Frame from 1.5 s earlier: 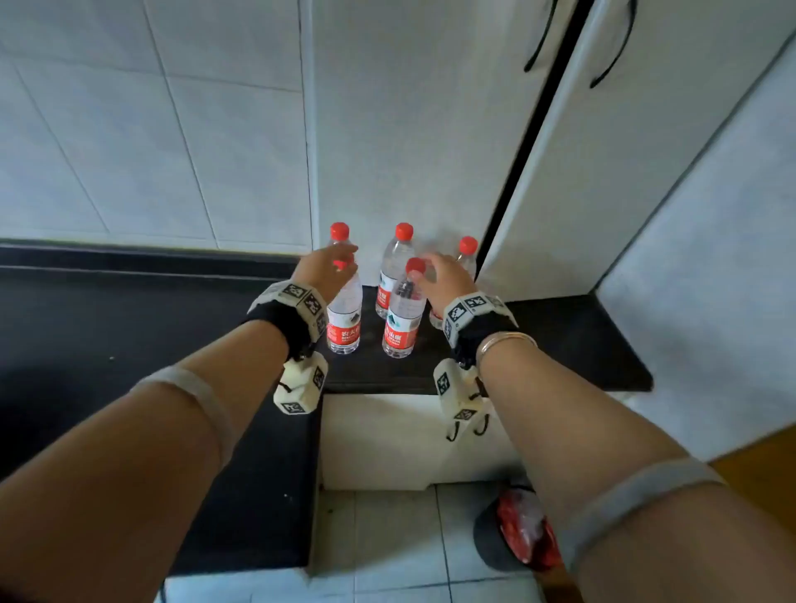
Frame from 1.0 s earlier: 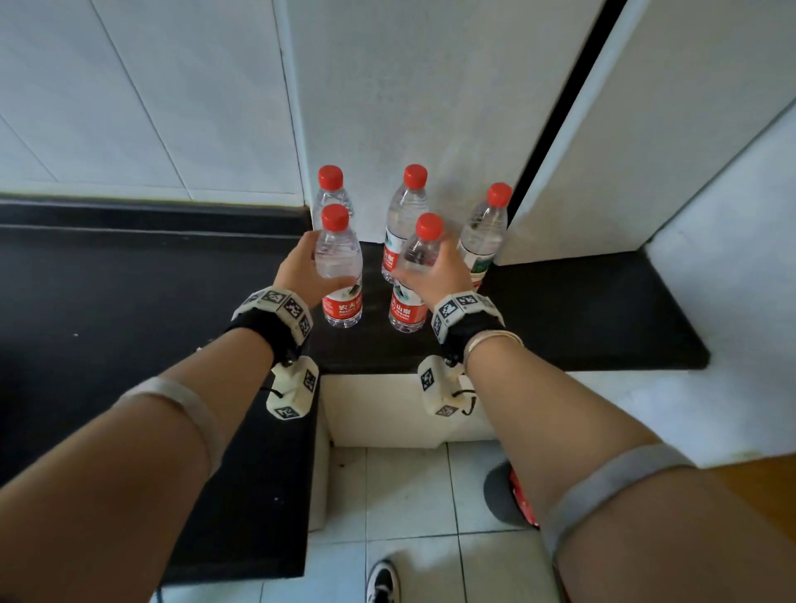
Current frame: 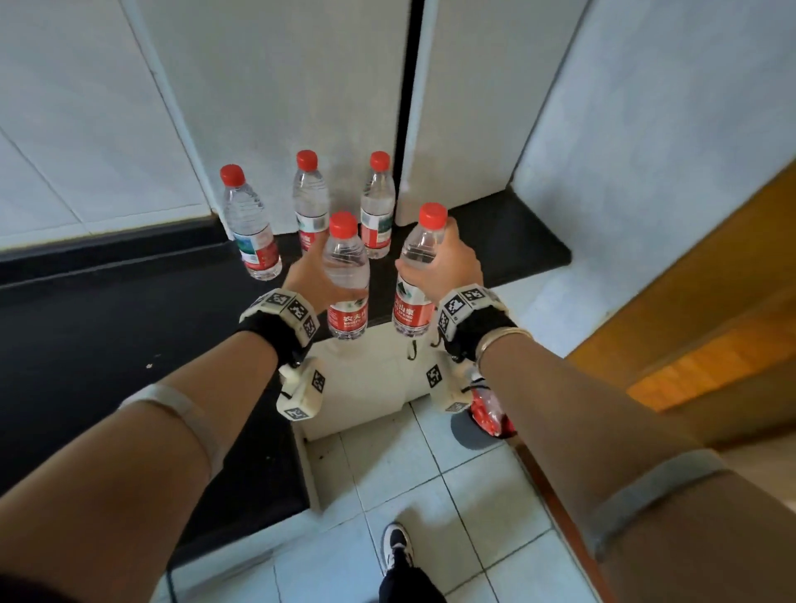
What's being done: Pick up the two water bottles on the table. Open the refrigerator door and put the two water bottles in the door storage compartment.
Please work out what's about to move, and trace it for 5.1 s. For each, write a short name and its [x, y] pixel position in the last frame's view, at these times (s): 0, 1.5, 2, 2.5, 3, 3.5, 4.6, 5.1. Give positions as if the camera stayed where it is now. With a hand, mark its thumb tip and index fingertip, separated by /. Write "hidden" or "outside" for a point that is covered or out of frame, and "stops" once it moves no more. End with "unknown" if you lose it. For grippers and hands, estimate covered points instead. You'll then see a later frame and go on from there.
clear water bottle with red cap: [346, 279] outside hidden hidden hidden hidden hidden hidden

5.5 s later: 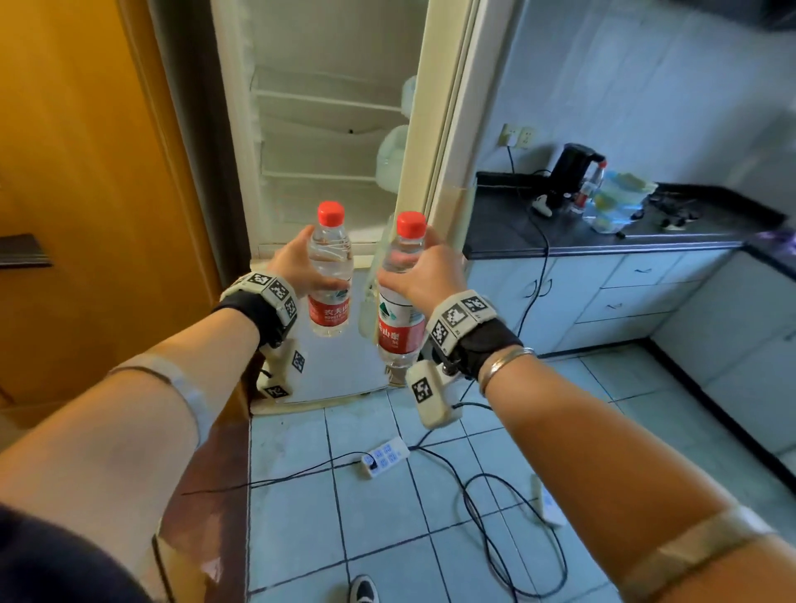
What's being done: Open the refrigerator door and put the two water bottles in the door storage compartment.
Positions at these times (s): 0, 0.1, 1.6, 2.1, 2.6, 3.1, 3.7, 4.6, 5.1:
clear water bottle with red cap: [330, 271] [337, 274] [431, 197] [447, 203] [449, 218] [449, 222] [439, 223] stops
clear water bottle with red cap: [403, 291] [407, 290] [472, 224] [471, 221] [467, 226] stops
white upper refrigerator door: [445, 149] [466, 148] [557, 185] stops
left hand: [352, 284]/[319, 228] [359, 287]/[330, 232] [446, 197]/[435, 170] [457, 194]/[446, 168] [461, 214]/[450, 190] [453, 214]/[455, 191] [454, 199]/[459, 173] [452, 198]/[451, 184] [439, 207]/[435, 189]
right hand: [380, 271]/[402, 247] [386, 268]/[408, 244] [453, 210]/[473, 208] [455, 205]/[476, 204] [457, 211]/[476, 209] [448, 214]/[470, 214] [453, 216]/[474, 219] [454, 217]/[478, 219] [462, 222]/[478, 224]

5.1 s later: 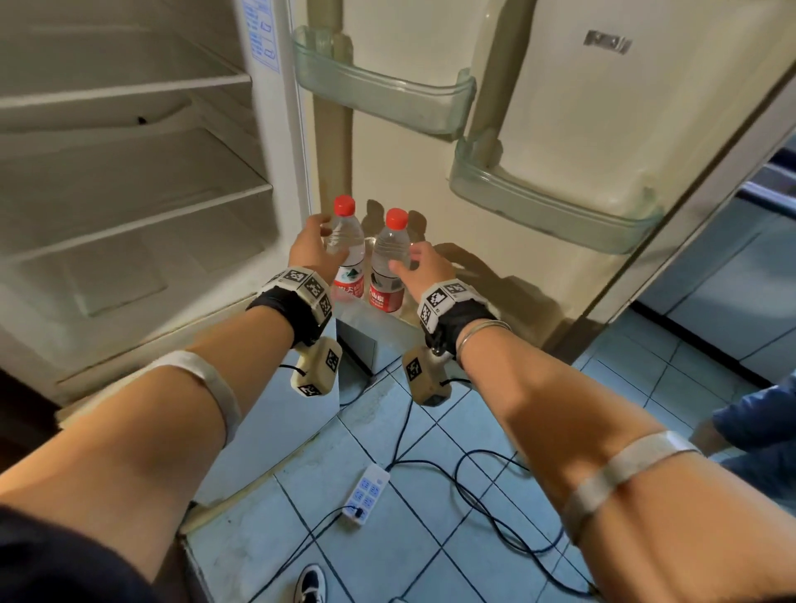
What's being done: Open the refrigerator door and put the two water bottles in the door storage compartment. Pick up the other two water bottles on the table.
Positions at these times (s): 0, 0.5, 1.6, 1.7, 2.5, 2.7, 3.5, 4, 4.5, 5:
left hand: [347, 249]/[328, 217] [400, 347]/[395, 329] outside outside unknown
right hand: [390, 262]/[410, 251] [417, 346]/[425, 343] outside outside unknown

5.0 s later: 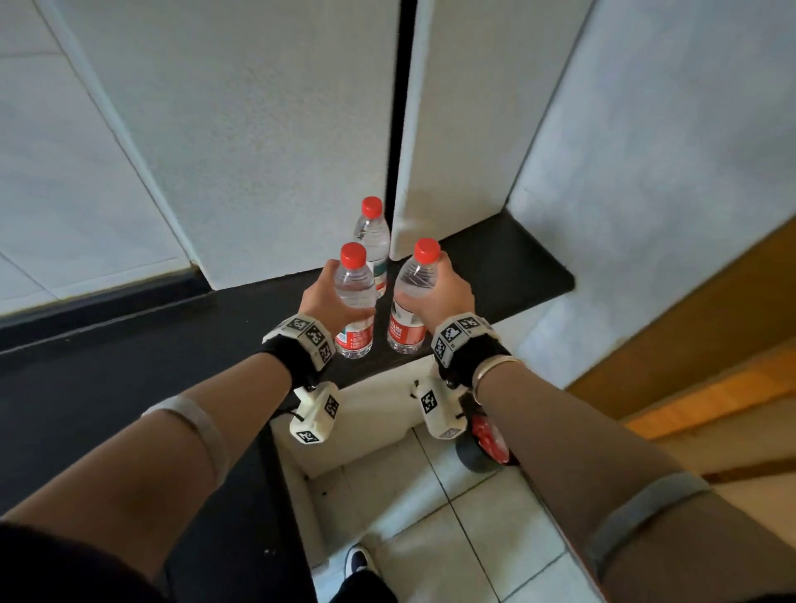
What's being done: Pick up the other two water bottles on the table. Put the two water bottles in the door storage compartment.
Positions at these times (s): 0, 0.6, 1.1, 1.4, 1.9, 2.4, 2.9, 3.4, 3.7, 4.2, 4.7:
clear water bottle with red cap: [354, 302] [603, 413] outside outside hidden hidden hidden hidden hidden hidden hidden
clear water bottle with red cap: [414, 298] [729, 473] outside outside hidden hidden hidden hidden hidden hidden hidden
left hand: [376, 309]/[347, 268] [660, 454]/[640, 399] outside outside unknown
right hand: [395, 286]/[418, 263] [725, 464]/[793, 435] outside outside unknown

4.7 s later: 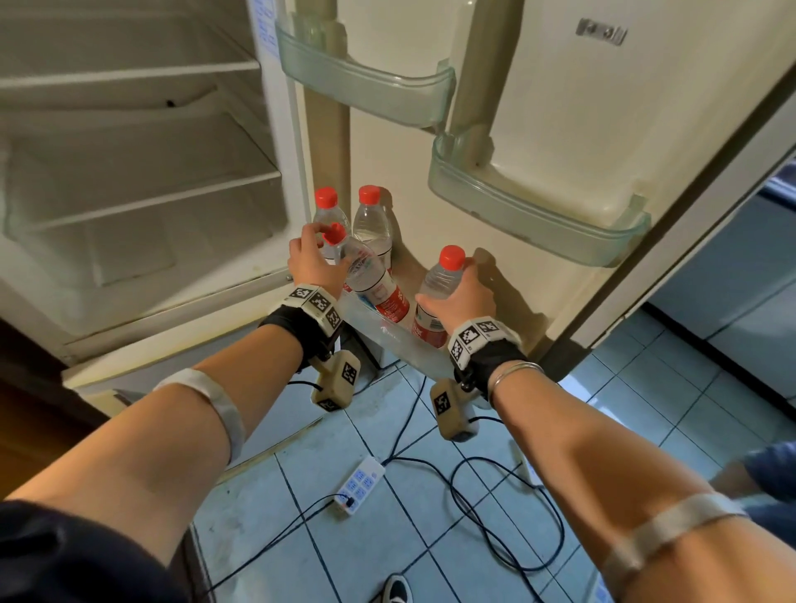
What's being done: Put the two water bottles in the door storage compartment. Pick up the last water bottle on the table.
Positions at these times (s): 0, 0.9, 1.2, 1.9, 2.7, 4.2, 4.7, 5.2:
left hand: [349, 257]/[326, 231] [332, 328]/[338, 297] [361, 370]/[372, 347] outside/[677, 574] outside unknown
right hand: [415, 293]/[454, 276] [434, 314]/[460, 296] [447, 354]/[461, 340] outside unknown

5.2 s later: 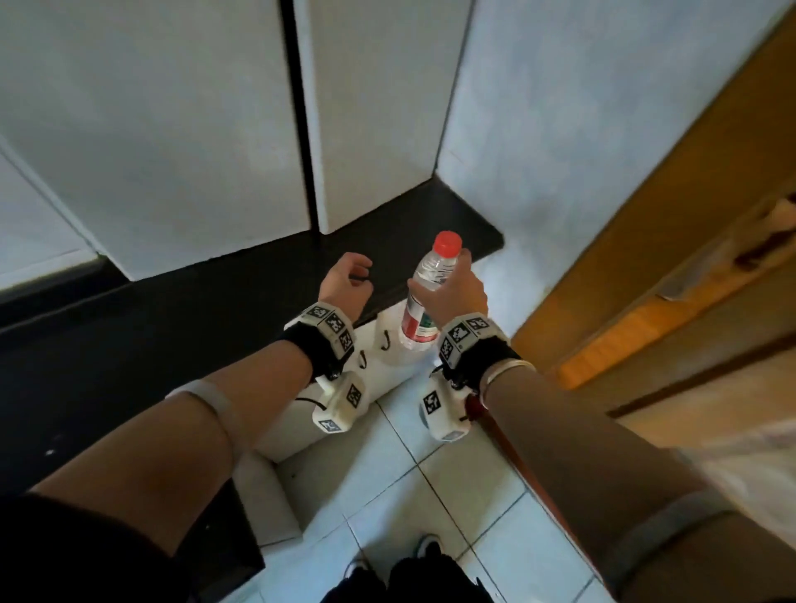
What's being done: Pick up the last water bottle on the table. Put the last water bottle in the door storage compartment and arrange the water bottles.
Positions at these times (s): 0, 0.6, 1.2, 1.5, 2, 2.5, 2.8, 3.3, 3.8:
clear water bottle with red cap: [429, 291] outside outside outside hidden hidden hidden hidden hidden
left hand: [365, 283]/[367, 261] [706, 413]/[719, 395] outside outside unknown
right hand: [409, 277]/[449, 252] [790, 451]/outside outside outside unknown

